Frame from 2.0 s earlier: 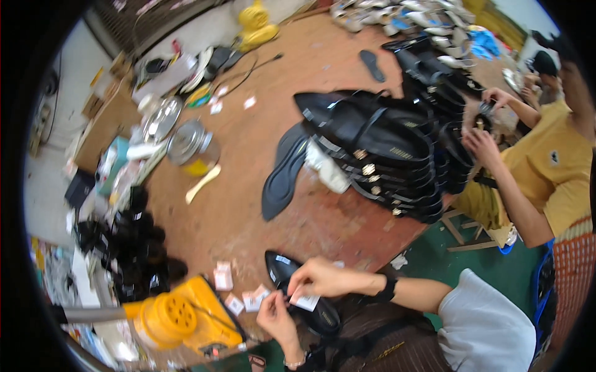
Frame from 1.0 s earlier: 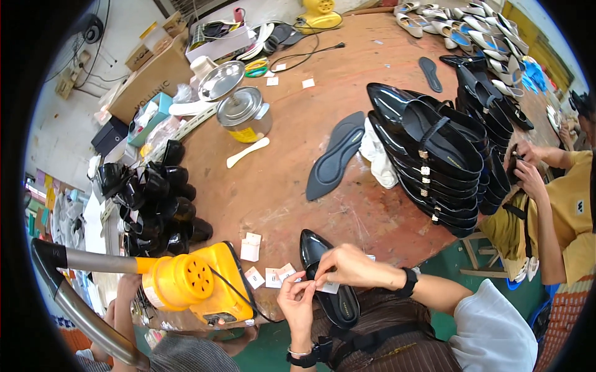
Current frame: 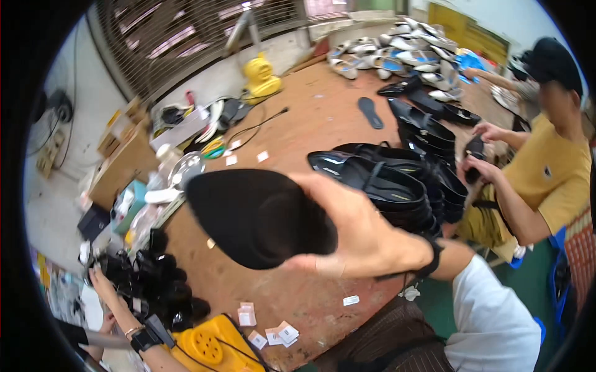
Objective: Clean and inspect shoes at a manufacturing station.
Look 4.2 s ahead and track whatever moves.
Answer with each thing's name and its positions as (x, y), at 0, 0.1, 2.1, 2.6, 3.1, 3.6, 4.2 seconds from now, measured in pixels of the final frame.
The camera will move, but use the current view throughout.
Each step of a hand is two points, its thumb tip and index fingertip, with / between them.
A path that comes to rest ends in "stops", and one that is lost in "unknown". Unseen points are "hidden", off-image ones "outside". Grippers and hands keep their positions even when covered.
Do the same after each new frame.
single black patent shoe: (108, 267) (119, 261) hidden hidden hidden hidden hidden
dark insoles: (261, 218) (283, 159) hidden hidden hidden hidden hidden
stack of black buckled shoes: (377, 184) hidden (369, 194) outside outside outside outside
left hand: (107, 225)/(103, 213) (108, 213)/(105, 203) (162, 274)/(165, 281) outside outside outside outside
right hand: (295, 244)/(291, 171) (317, 200)/(322, 113) (412, 195)/(392, 189) outside outside outside (204, 369)/outside

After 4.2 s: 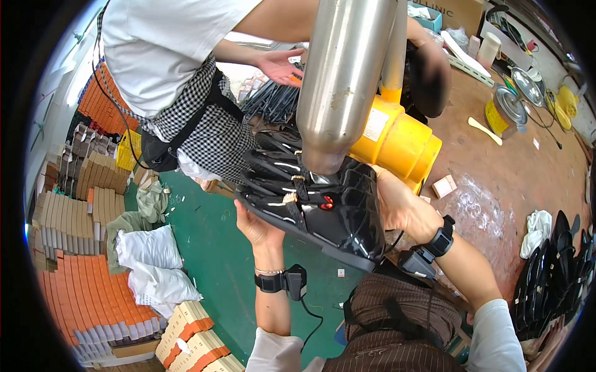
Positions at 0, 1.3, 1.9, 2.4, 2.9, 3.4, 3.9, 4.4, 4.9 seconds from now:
stack of black buckled shoes: (312, 200) (303, 243) (311, 216) (341, 219) (310, 214) (302, 213) (298, 209) (274, 225) (354, 274)
left hand: (231, 201)/(250, 177) (268, 268)/(292, 259) (311, 263)/(336, 248) (308, 258)/(352, 241) (293, 242)/(334, 215) (291, 245)/(327, 212) (290, 242)/(322, 204) (272, 259)/(307, 212) (382, 253)/(395, 236)
right hand: (356, 165)/(337, 184) (352, 264)/(327, 239) (347, 284)/(352, 242) (477, 255)/(468, 251) (480, 253)/(473, 249) (482, 252)/(475, 249) (479, 253)/(474, 250) (478, 258)/(474, 255) (487, 263)/(486, 255)

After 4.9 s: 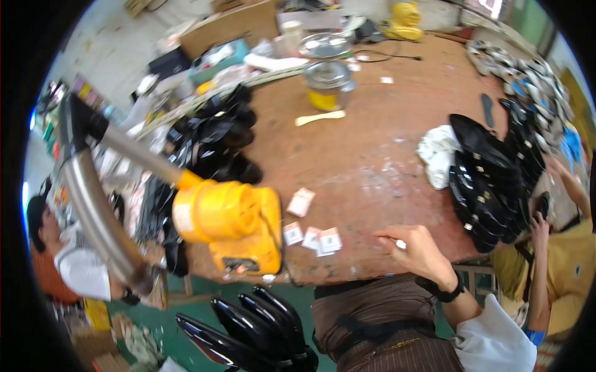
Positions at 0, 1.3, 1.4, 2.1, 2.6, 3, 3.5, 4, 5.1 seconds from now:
stack of black buckled shoes: (256, 335) (295, 297) (304, 294) (393, 246) (385, 250) (385, 255) (385, 254) (387, 247) (352, 256)
white cloth: (438, 154) (424, 250) (407, 218) (439, 257) (409, 223) (390, 221) (385, 225) (398, 233) (392, 251)
left hand: (262, 308)/(275, 283) (316, 347)/(314, 323) (317, 347)/(314, 323) (376, 299)/(347, 266) (377, 283)/(351, 247) (375, 281)/(351, 248) (375, 281)/(349, 248) (373, 280)/(347, 248) (354, 298)/(349, 280)
right hand: (382, 242)/(377, 235) (412, 223)/(416, 221) (398, 192)/(392, 185) (431, 219)/(431, 205) (407, 231)/(410, 211) (389, 245)/(377, 229) (392, 237)/(382, 223) (398, 251)/(389, 234) (382, 275)/(386, 253)

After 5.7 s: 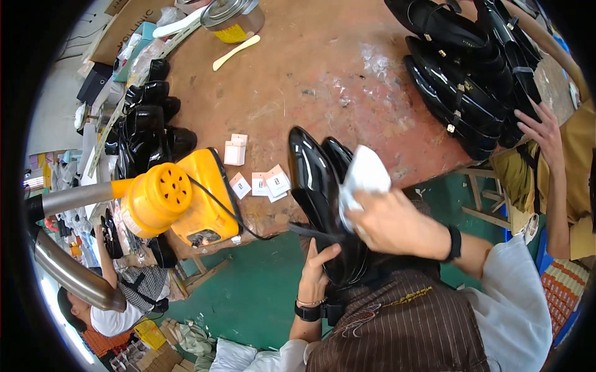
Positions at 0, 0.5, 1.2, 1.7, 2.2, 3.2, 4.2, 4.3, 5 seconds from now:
stack of black buckled shoes: (328, 206) (317, 217) (326, 210) (312, 203) (313, 157) (123, 152) (131, 142) stops
white cloth: (363, 181) (350, 168) (387, 241) (341, 144) (326, 245) (386, 124) stops
stack of black buckled shoes: (442, 33) (442, 33) (442, 33) (442, 33) (442, 33) (442, 33) (483, 37) (486, 35) (250, 181)
left hand: (334, 250)/(333, 225) (324, 255)/(327, 235) (325, 255)/(333, 235) (325, 221)/(334, 206) (324, 224)/(340, 195) (110, 149)/(106, 158) (283, 198)/(285, 171) (284, 198)/(284, 171) (244, 236)/(260, 191)
right hand: (356, 224)/(355, 211) (363, 202)/(350, 189) (387, 252)/(382, 240) (335, 156)/(344, 140) (339, 277)/(328, 268) (509, 102)/(517, 67) (491, 92)/(517, 76) (493, 91)/(519, 77) (432, 173)/(449, 132)

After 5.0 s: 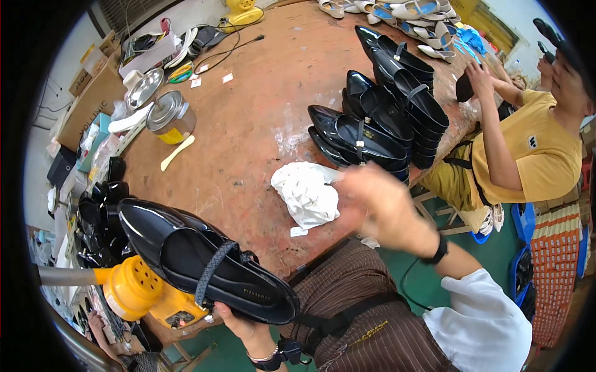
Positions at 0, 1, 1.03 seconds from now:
stack of black buckled shoes: (207, 262) (237, 259) (237, 258)
stack of black buckled shoes: (359, 142) (341, 109) (328, 105)
left hand: (209, 304)/(216, 269) (239, 313)/(237, 277) (240, 312)/(233, 278)
right hand: (347, 222)/(346, 186) (380, 181)/(397, 137) (369, 187)/(393, 130)

